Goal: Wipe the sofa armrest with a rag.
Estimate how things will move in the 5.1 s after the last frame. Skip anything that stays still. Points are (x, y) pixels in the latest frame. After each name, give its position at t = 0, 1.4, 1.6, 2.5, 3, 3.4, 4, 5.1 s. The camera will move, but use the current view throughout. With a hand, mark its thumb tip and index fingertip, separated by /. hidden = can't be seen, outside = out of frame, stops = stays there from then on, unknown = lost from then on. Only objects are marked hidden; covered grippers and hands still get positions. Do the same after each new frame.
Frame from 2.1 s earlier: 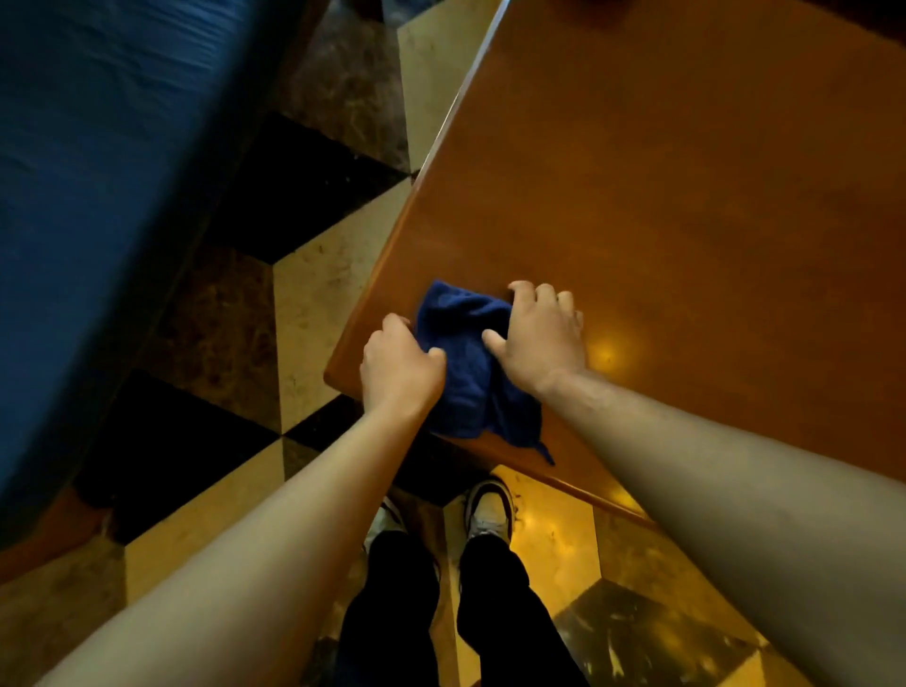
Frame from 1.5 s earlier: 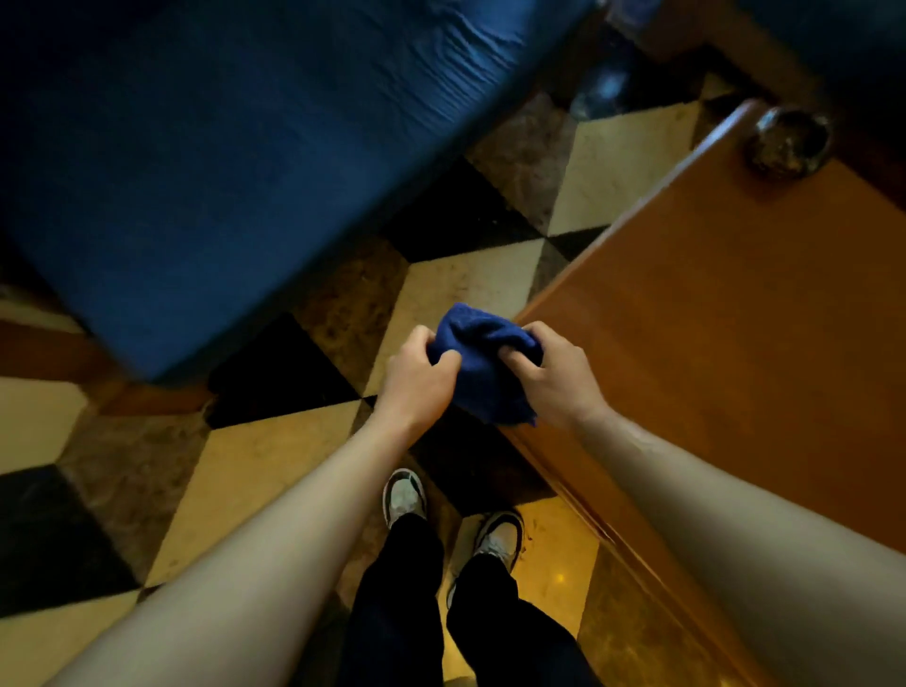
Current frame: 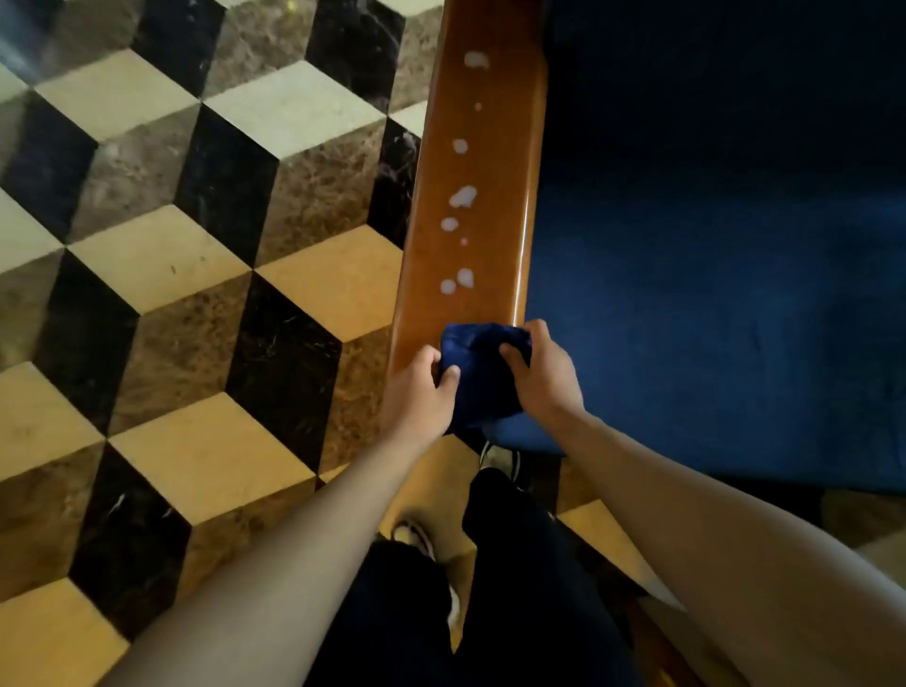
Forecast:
dark blue rag: (483, 371) (429, 366) (420, 352) (494, 229) (464, 305) (439, 206) (544, 174) (482, 150)
left hand: (453, 361)/(442, 361) (364, 312)/(381, 344) (342, 309)/(375, 338) (389, 251)/(406, 278) (392, 203)/(412, 238) (379, 176)/(403, 206) (411, 166)/(437, 205) (423, 111)/(455, 152)
right hand: (507, 344)/(515, 340) (379, 386)/(390, 338) (369, 374)/(382, 355) (471, 210)/(528, 182) (423, 305)/(452, 261) (405, 213)/(430, 158) (536, 133)/(560, 175) (448, 125)/(526, 107)

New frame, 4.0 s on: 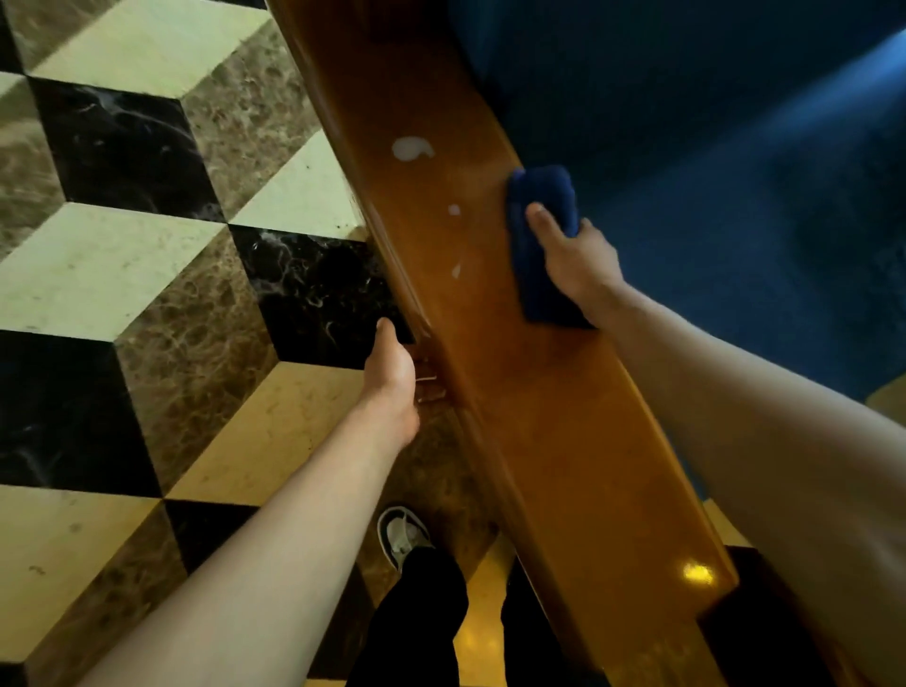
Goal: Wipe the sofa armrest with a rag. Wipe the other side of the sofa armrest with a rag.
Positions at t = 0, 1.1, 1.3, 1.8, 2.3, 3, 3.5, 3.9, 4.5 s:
dark blue rag: (544, 244) (470, 253) (514, 191) (382, 149) (419, 163) outside outside outside outside
left hand: (385, 317)/(434, 341) (348, 233)/(409, 260) (350, 191)/(401, 219) (298, 137)/(357, 163) (302, 83)/(340, 130) outside/(299, 12) outside outside outside
right hand: (533, 208)/(555, 234) (422, 250)/(497, 179) (515, 153)/(539, 195) (344, 179)/(395, 102) (381, 135)/(469, 135) outside outside outside outside

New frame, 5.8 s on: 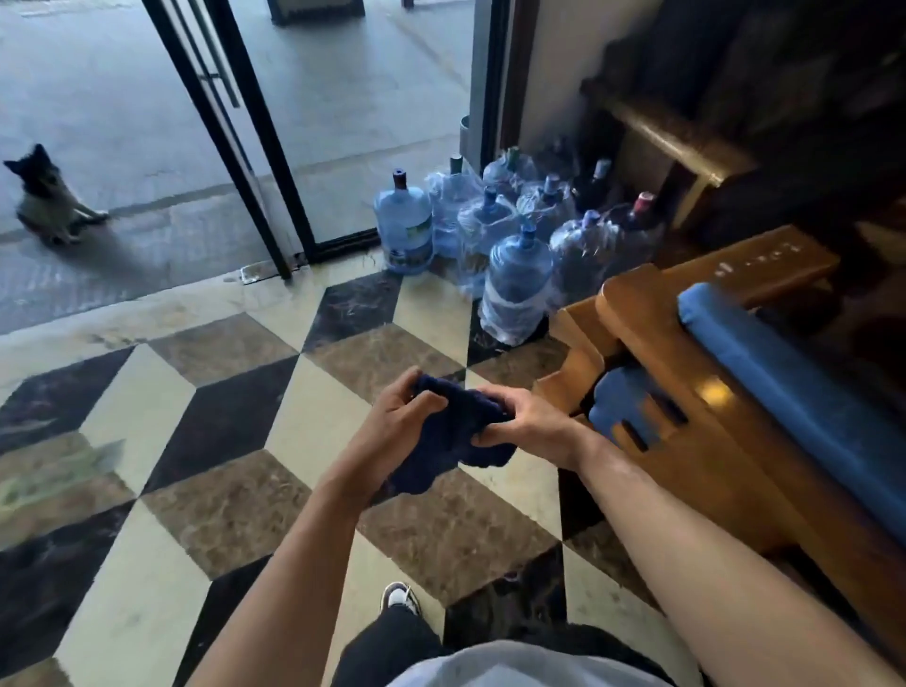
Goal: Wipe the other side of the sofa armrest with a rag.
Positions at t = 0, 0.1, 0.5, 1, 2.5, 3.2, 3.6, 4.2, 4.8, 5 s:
dark blue rag: (446, 432) (441, 399) (510, 281) (565, 271) (724, 321) (736, 335) (685, 297) (700, 293) (759, 315) (725, 284)
left hand: (438, 401)/(434, 406) (440, 351)/(433, 358) (499, 243)/(492, 247) (563, 266)/(559, 266) (673, 270)/(666, 286) (687, 268)/(680, 287) (702, 261)/(698, 282) (709, 255)/(704, 279) stops
right hand: (473, 443)/(456, 406) (465, 393)/(459, 377) (531, 262)/(530, 267) (590, 270)/(598, 272) (747, 308)/(751, 339) (766, 320)/(744, 344) (649, 283)/(673, 275) (670, 277)/(704, 277) (785, 306)/(784, 325) (699, 274)/(721, 275)

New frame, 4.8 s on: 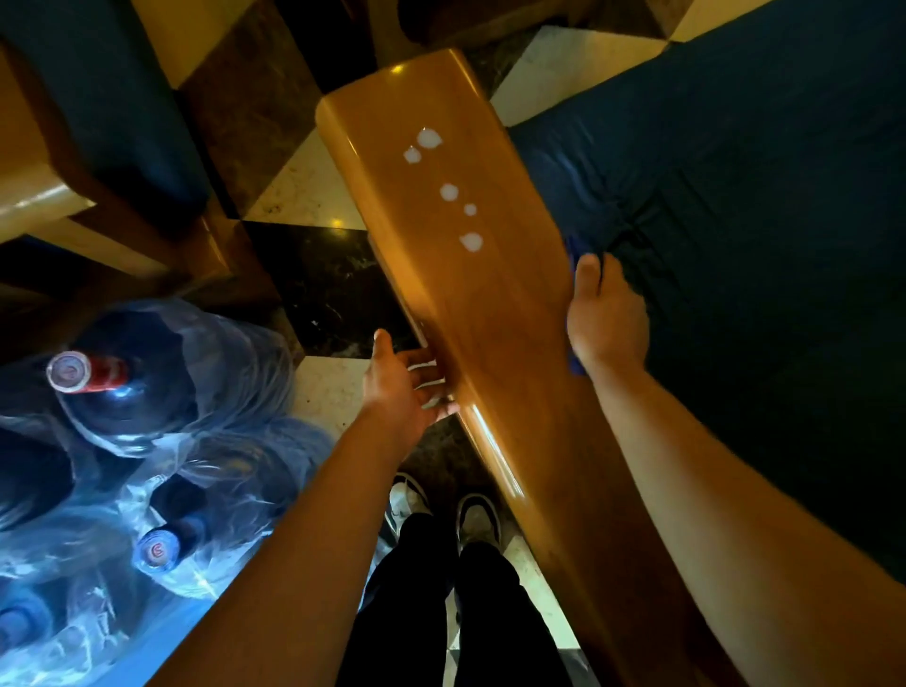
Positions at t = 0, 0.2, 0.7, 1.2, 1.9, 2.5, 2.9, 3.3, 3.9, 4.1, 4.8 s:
dark blue rag: (579, 297) (556, 383) (470, 290) (486, 158) (421, 131) (491, 134) (386, 127) (435, 48) (375, 151) (295, 110) outside
left hand: (386, 332)/(438, 354) (385, 331)/(443, 356) (351, 288)/(411, 299) (358, 220)/(396, 242) (288, 126)/(344, 160) (286, 133)/(346, 172) (262, 135)/(329, 164) (280, 131)/(346, 153) (277, 155)/(341, 194) (220, 66)/(280, 109) outside
right hand: (598, 259)/(600, 257) (501, 420)/(501, 364) (426, 363)/(408, 314) (468, 143)/(511, 121) (349, 193)/(356, 104) (468, 142)/(485, 125) (326, 167)/(324, 149) (425, 51)/(416, 28) (338, 209)/(320, 174) (268, 141)/(249, 107) outside

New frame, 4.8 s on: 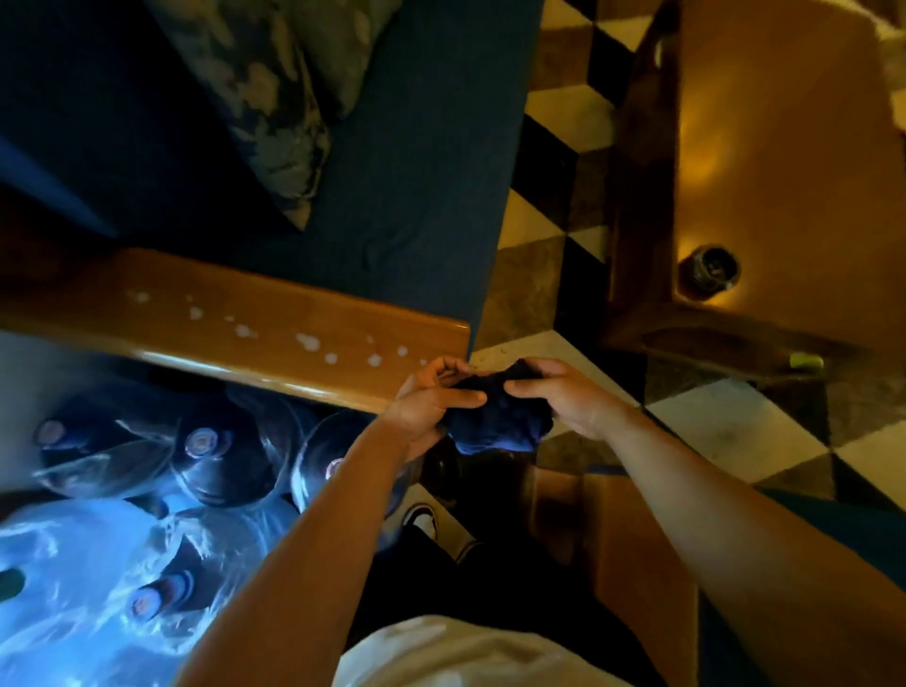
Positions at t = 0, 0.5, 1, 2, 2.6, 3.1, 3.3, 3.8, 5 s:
dark blue rag: (497, 411) (442, 403) (423, 371) (408, 327) (397, 360) (365, 378) (362, 361) (358, 332) (242, 274)
left hand: (485, 407)/(471, 378) (409, 404)/(402, 420) (375, 427)/(386, 435) (344, 414)/(370, 406) (329, 431)/(362, 403) (294, 435)/(325, 410) (294, 435)/(329, 405) (285, 427)/(320, 395) (238, 421)/(272, 382)
right hand: (505, 387)/(499, 383) (425, 362)/(433, 359) (411, 431)/(377, 394) (388, 334)/(396, 317) (404, 416)/(351, 388) (358, 419)/(331, 352) (334, 393)/(326, 311) (339, 337)/(344, 308) (216, 263)/(251, 273)

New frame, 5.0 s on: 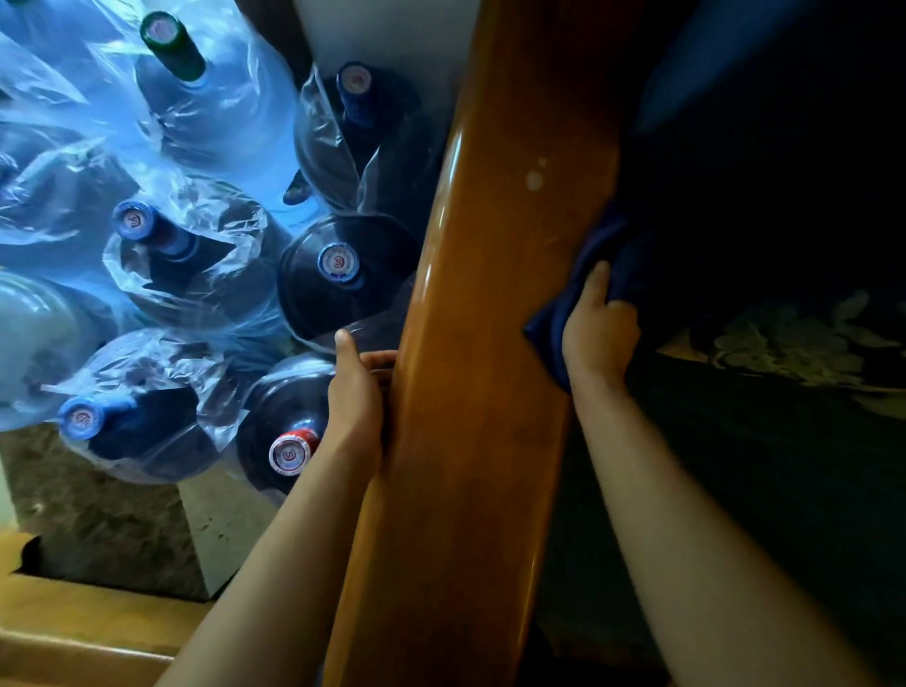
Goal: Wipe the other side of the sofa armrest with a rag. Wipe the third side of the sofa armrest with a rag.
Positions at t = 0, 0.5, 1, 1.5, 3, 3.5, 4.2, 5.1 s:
dark blue rag: (583, 300) (477, 224) (512, 265) (514, 269) outside (455, 298) (408, 609) outside
left hand: (345, 331)/(413, 363) (345, 305)/(412, 343) (356, 286)/(418, 325) (351, 287)/(416, 326) (382, 157)/(440, 188) (388, 320)/(392, 314) (362, 649)/(345, 615) outside
right hand: (599, 269)/(586, 306) (421, 224)/(457, 138) (492, 255)/(606, 240) (480, 261)/(546, 209) outside (435, 346)/(467, 284) (390, 654)/(405, 588) outside

